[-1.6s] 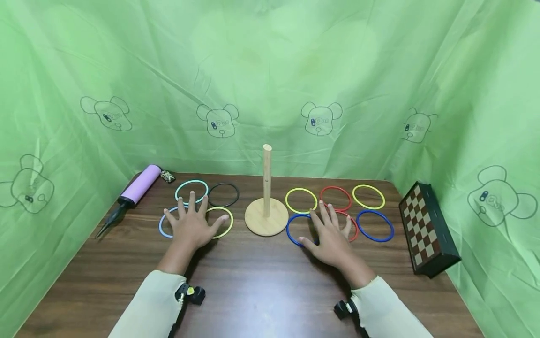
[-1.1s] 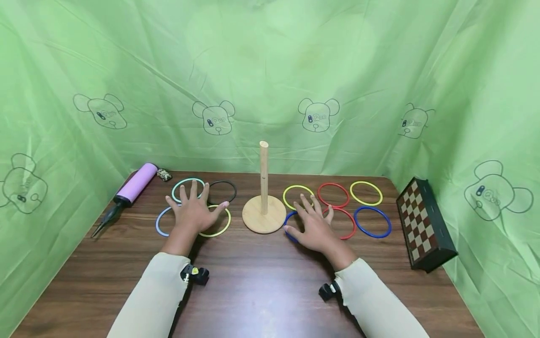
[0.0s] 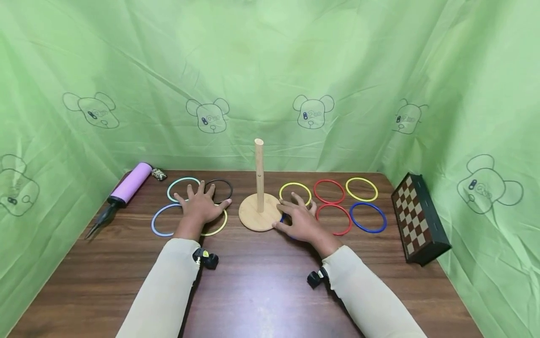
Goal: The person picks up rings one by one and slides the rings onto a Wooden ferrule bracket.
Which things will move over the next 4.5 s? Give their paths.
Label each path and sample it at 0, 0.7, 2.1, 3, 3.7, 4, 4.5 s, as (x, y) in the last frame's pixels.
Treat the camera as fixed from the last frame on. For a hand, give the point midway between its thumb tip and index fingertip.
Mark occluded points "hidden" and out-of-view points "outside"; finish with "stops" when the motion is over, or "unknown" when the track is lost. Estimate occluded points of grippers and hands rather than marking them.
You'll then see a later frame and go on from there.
black plastic ring: (217, 192) (218, 192) (224, 181) (223, 164) (227, 142) (238, 143) (251, 157)
left hand: (218, 193) (219, 192) (225, 179) (223, 164) (226, 142) (237, 144) (248, 160)

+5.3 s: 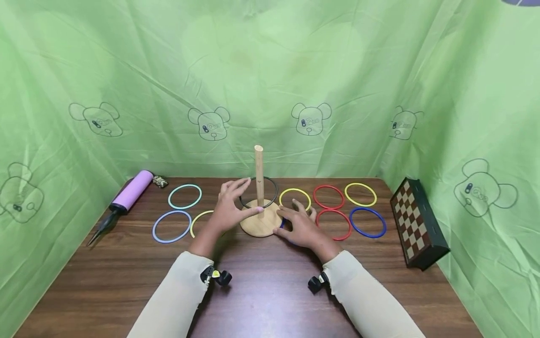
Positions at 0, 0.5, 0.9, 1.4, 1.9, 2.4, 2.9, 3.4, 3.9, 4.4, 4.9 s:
black plastic ring: (257, 193) (259, 207) (260, 212) stops
left hand: (254, 195) (257, 207) (256, 211) (256, 214) (257, 214) (257, 215) (258, 216) (256, 216) (238, 218) (220, 221) (209, 229)

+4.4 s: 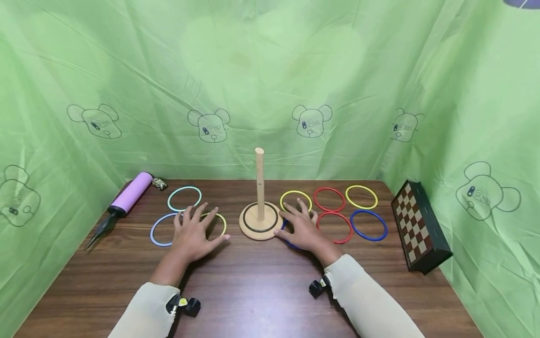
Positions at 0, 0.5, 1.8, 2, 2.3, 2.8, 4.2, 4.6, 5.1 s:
pale yellow-green plastic ring: (208, 228) (208, 228) (210, 228) (209, 226) (210, 222) (216, 202) (234, 156) (247, 161) (250, 183)
left hand: (220, 223) (208, 232) (207, 230) (207, 228) (207, 224) (212, 205) (230, 157) (242, 164) (247, 187)

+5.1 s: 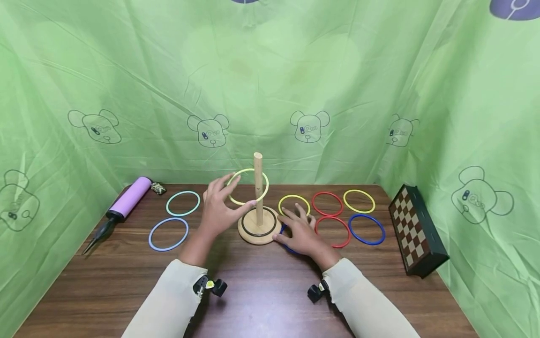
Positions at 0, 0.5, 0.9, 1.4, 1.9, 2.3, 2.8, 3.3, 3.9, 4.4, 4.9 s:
pale yellow-green plastic ring: (249, 187) (255, 206) (259, 213) (259, 216) stops
left hand: (245, 190) (253, 208) (256, 215) (256, 219) (257, 221) (256, 223) (256, 224) (257, 224) (256, 224) (233, 209) (205, 204)

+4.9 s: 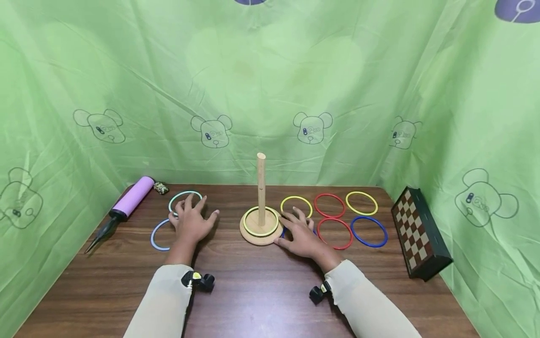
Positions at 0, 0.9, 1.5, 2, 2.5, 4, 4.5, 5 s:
mint green plastic ring: (186, 204) (186, 204) (186, 204) (189, 204) (201, 199) (221, 162) (239, 157) (253, 177)
left hand: (207, 204) (191, 202) (188, 203) (190, 202) (202, 198) (225, 163) (242, 156) (257, 179)

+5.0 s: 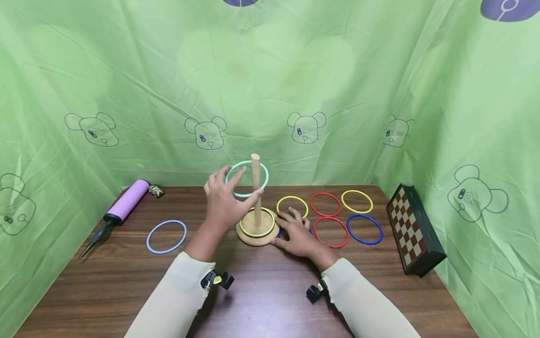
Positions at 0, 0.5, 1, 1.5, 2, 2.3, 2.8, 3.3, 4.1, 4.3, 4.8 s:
mint green plastic ring: (247, 178) (252, 196) (256, 210) (257, 217) stops
left hand: (252, 179) (256, 197) (260, 210) (259, 216) (260, 219) (259, 220) (260, 221) (260, 221) (260, 222) (260, 222) (251, 220)

